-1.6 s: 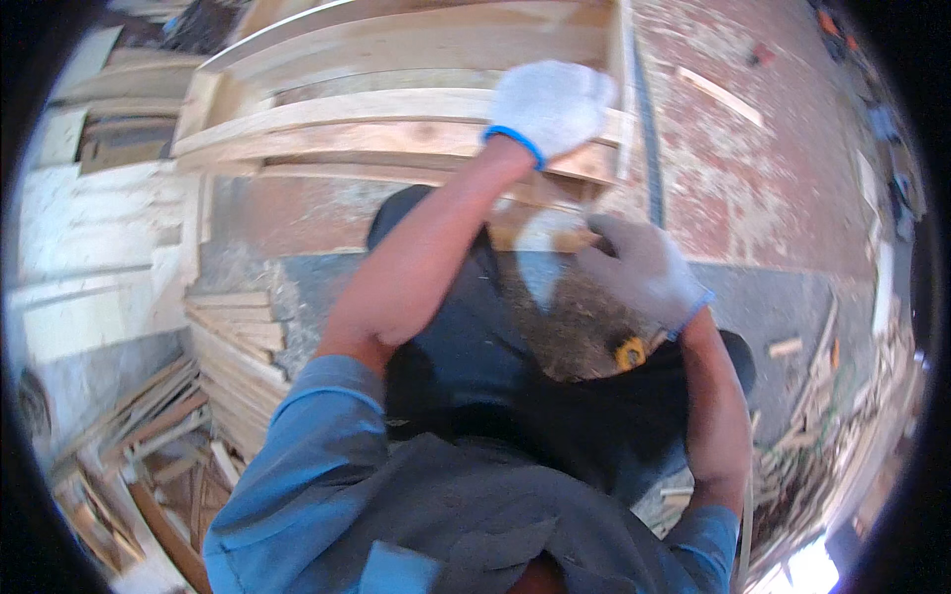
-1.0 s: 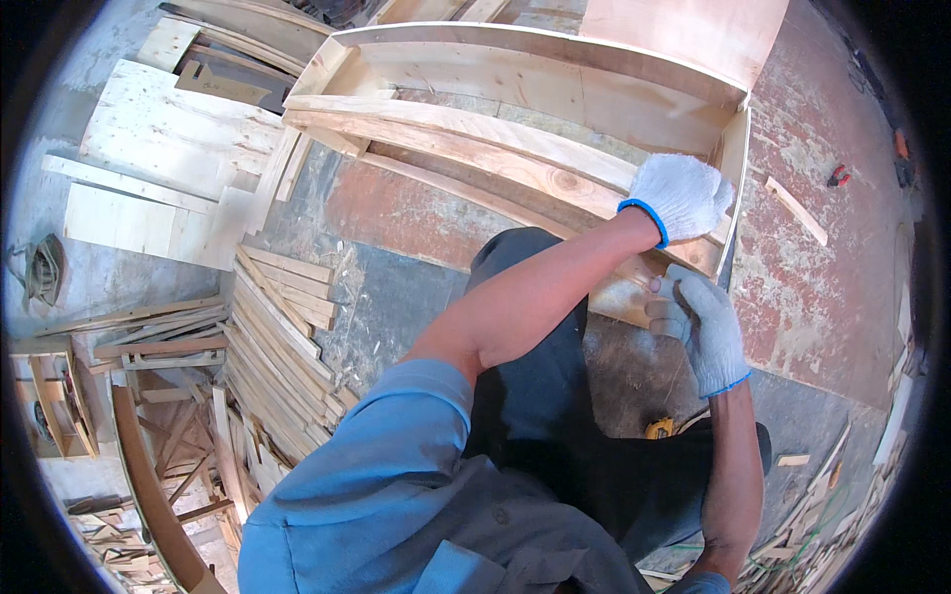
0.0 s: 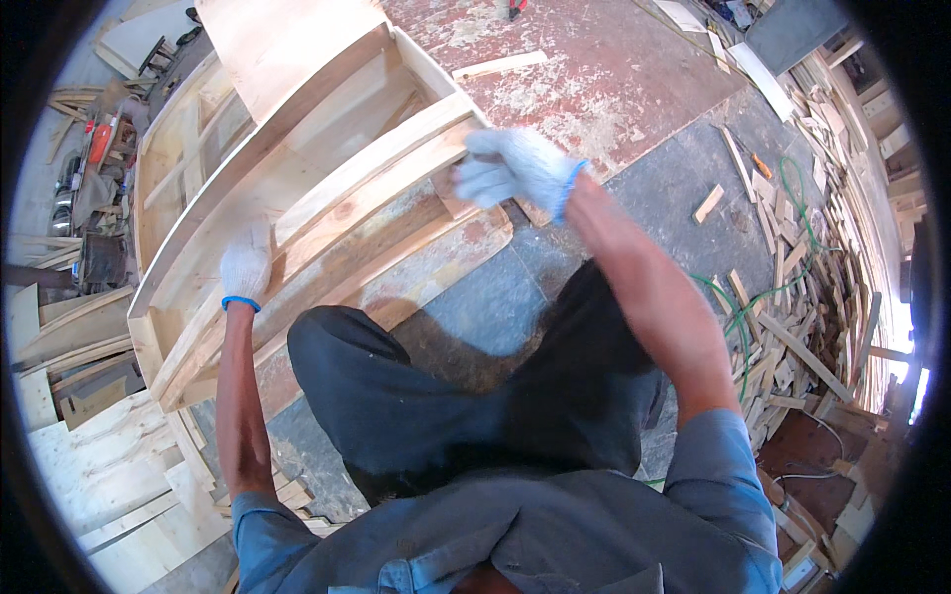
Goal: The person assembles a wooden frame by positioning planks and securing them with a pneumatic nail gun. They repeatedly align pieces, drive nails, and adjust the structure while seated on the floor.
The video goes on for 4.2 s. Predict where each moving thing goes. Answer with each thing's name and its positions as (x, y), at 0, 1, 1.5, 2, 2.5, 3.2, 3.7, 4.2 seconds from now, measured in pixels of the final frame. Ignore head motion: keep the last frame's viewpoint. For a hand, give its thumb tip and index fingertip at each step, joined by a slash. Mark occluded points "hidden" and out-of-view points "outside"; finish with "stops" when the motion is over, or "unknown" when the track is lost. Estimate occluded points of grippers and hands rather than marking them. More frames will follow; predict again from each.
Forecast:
wooden box frame with curved rails: (305, 215) (389, 250) (401, 271) (363, 239) (336, 225) (375, 212) (358, 228) (358, 228)
short wooden block: (499, 65) hidden hidden hidden (580, 196) (429, 269) (331, 196) (302, 218)
left hand: (266, 232)/(260, 233) (299, 263)/(283, 258) (303, 236)/(294, 253) (300, 228)/(295, 228) (220, 283)/(211, 273) (310, 228)/(311, 223) (317, 242)/(319, 238) (310, 243)/(320, 231)
right hand: (475, 136)/(464, 151) (504, 93)/(518, 79) (540, 111)/(552, 100) (553, 129)/(566, 121) (561, 187)/(581, 183) (411, 240)/(418, 236) (344, 213)/(349, 218) (356, 184)/(337, 203)

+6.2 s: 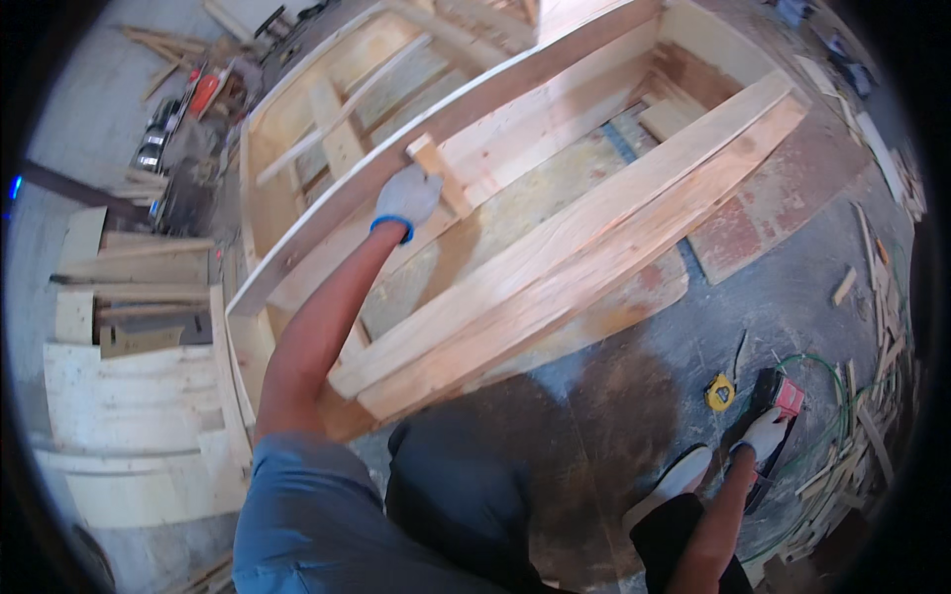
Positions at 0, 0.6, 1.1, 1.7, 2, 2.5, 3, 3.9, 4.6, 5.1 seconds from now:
short wooden block: (441, 175) (435, 182) (438, 179) (438, 176) (439, 174) (438, 173) (422, 186) (408, 167) stops
red pneumatic nail gun: (773, 423) (774, 412) (795, 375) (634, 352) (505, 261) (485, 272) (485, 265) (486, 280) stops
left hand: (438, 178)/(424, 184) (435, 181)/(426, 186) (437, 181)/(424, 190) (433, 178)/(423, 191) (439, 178)/(431, 190) (442, 181)/(433, 191) (406, 163)/(424, 141) (402, 157)/(421, 143) (406, 163)/(416, 139) (410, 159)/(417, 140)
right hand: (782, 401)/(791, 410) (768, 415)/(786, 413) (784, 369)/(788, 368) (632, 331)/(629, 345) (538, 291)/(516, 283) (502, 274)/(484, 276) (503, 270)/(490, 278) (499, 267)/(493, 284) stops

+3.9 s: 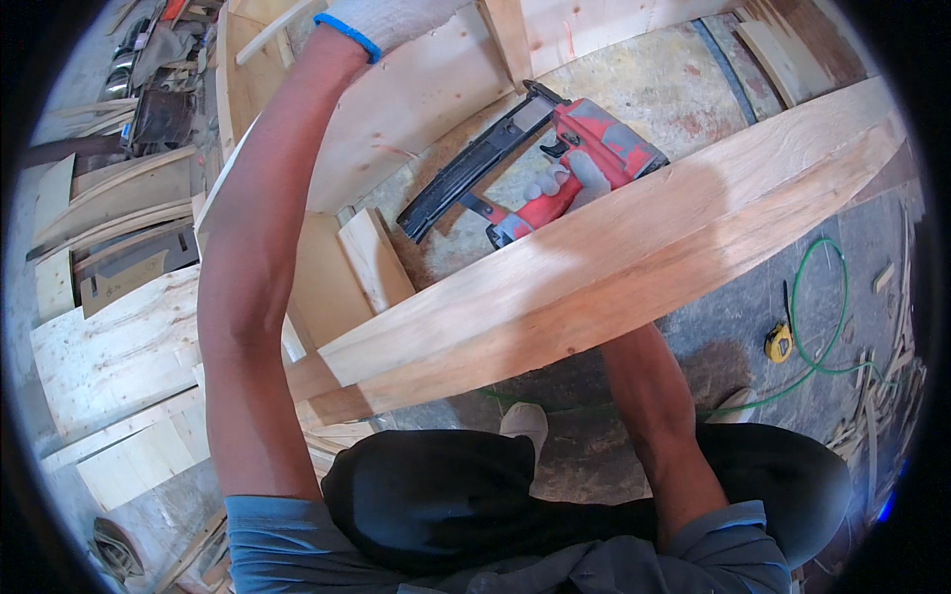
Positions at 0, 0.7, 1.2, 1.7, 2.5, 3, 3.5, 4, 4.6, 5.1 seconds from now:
red pneumatic nail gun: (550, 166) (547, 167) (550, 168) (556, 162) (561, 128) (555, 127) (552, 128) (548, 126) (544, 126) (562, 165)
left hand: outside outside outside outside outside/(398, 4) outside outside/(400, 4) outside/(399, 3) outside/(395, 5) outside
right hand: (577, 153)/(569, 174) (579, 150)/(570, 173) (580, 157)/(568, 177) (590, 158)/(578, 178) (599, 149)/(587, 172) (588, 154)/(581, 177) (580, 154)/(563, 178) (578, 156)/(558, 176) (574, 159)/(553, 170) (624, 217)/(605, 215)

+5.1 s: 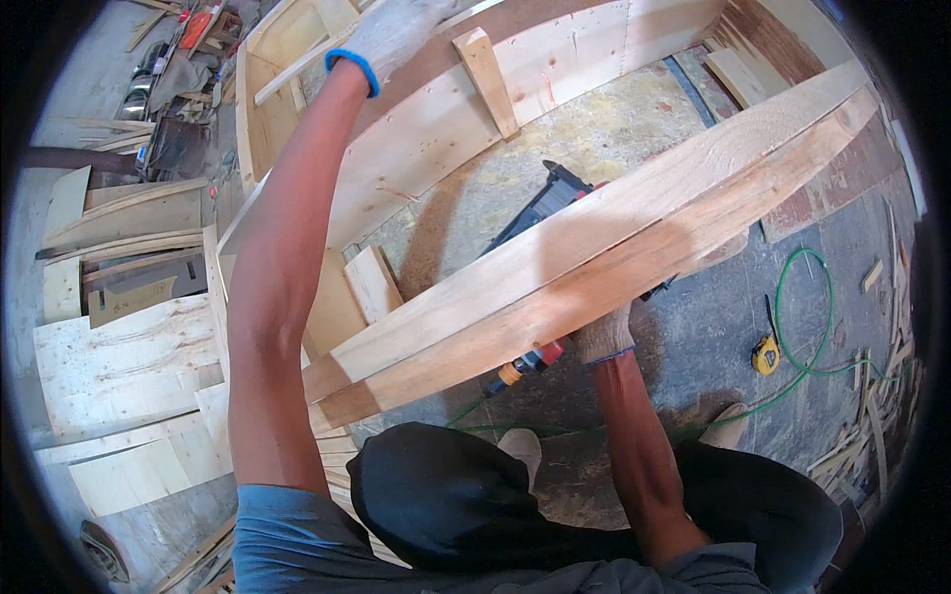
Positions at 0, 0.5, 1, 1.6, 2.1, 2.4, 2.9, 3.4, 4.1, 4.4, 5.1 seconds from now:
red pneumatic nail gun: (553, 205) (671, 302) (844, 336) (811, 443) (745, 493) (738, 484) (736, 491) (751, 478) stops
short wooden slat: hidden hidden hidden hidden hidden hidden hidden hidden hidden (815, 250) (634, 234)
left hand: (445, 7)/(433, 17) (434, 13)/outside (409, 7)/outside (362, 3)/outside (379, 13)/(379, 6) (383, 11)/(383, 5) (369, 23)/(367, 4) (388, 29)/(390, 12) (400, 29)/(388, 26) (465, 12)/outside (611, 214)/(602, 178)
right hand: (605, 247)/(587, 245) (692, 287)/(678, 293) (872, 329)/(858, 342) (807, 458)/(817, 442) (727, 489)/(741, 495) (716, 475)/(735, 488) (715, 484)/(728, 490) (784, 472)/(782, 478) (838, 444)/(834, 443) (805, 331)/(808, 322) (632, 250)/(645, 226)

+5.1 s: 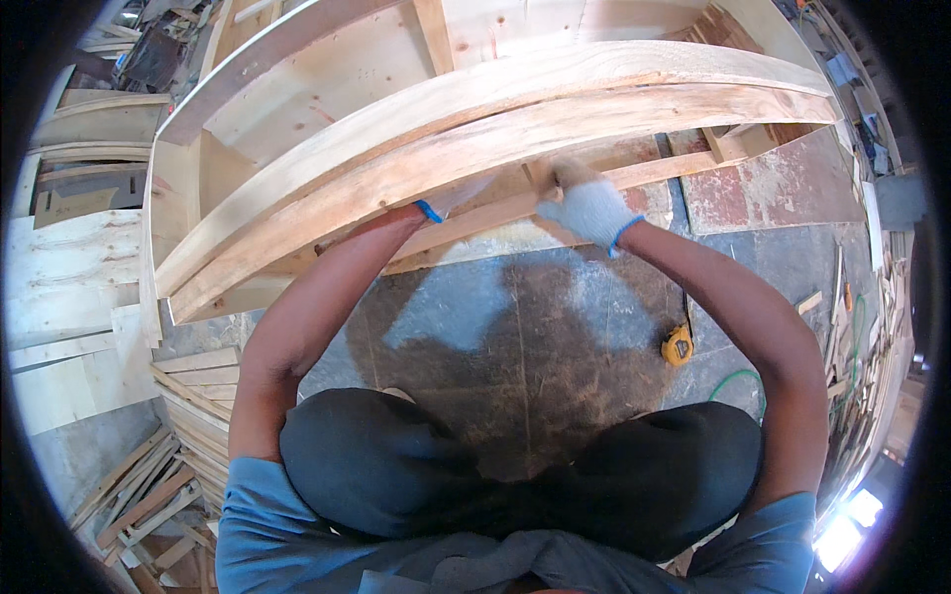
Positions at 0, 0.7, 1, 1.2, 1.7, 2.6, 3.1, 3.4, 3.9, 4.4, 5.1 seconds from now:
short wooden slat: (538, 178) (547, 208) (709, 266) (749, 327) (750, 377) stops
long wooden strip: (801, 477) (801, 477) (801, 477) (801, 477) (801, 477) (808, 492) (796, 499) (784, 511) (759, 530) (831, 401) (821, 249)
left hand: (514, 149)/(516, 123) (551, 237)/(506, 230) (622, 106)/(641, 62) (561, 6)/outside outside outside outside outside (563, 6)/outside outside/(610, 7) (632, 72)/(650, 52)
right hand: (538, 203)/(558, 186) (558, 253)/(565, 245) (679, 317)/(676, 311) (715, 349)/(713, 352) (765, 424)/(758, 423) (792, 449)/(789, 447) (759, 488)/(763, 473) (750, 490)/(745, 478) (647, 511)/(638, 511) (649, 550)/(667, 547) (668, 533)/(701, 517)

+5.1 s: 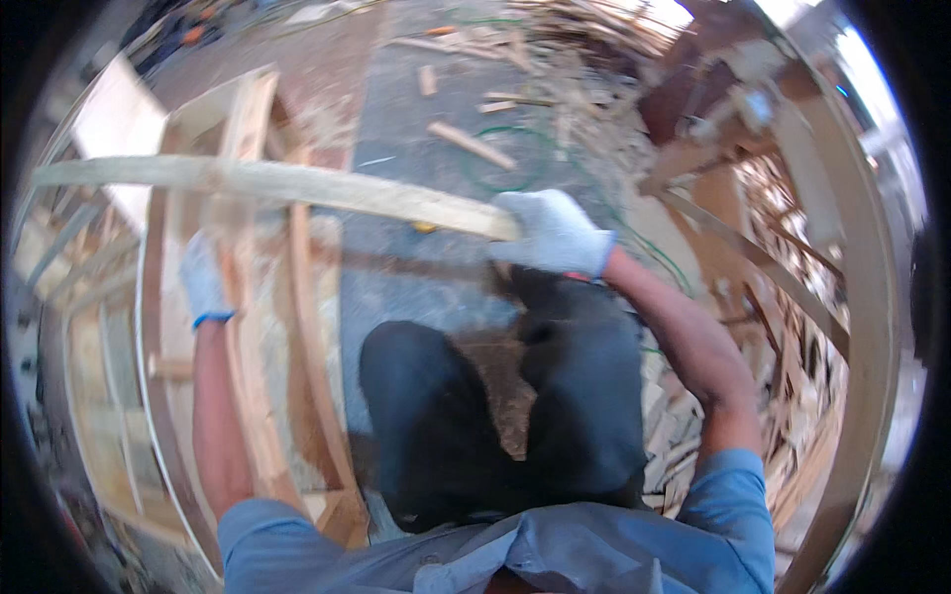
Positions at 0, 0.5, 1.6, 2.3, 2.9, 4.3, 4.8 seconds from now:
long wooden strip: (282, 181) (250, 214) (230, 239) (230, 239) (247, 248) hidden (177, 362)
red marker pen: hidden hidden (824, 190) (825, 208) (495, 205) (339, 196) (335, 194)
left hand: (221, 251)/(209, 234) (211, 251)/(207, 240) (341, 369)/(342, 353) (396, 465)/(404, 487) (269, 306)/(270, 320) unknown
right hand: (493, 248)/(496, 216) (430, 220)/(433, 196) (842, 216)/(838, 209) (816, 226)/(814, 232) (484, 181)/(479, 176) (324, 216)/(327, 225) (322, 224)/(331, 233)

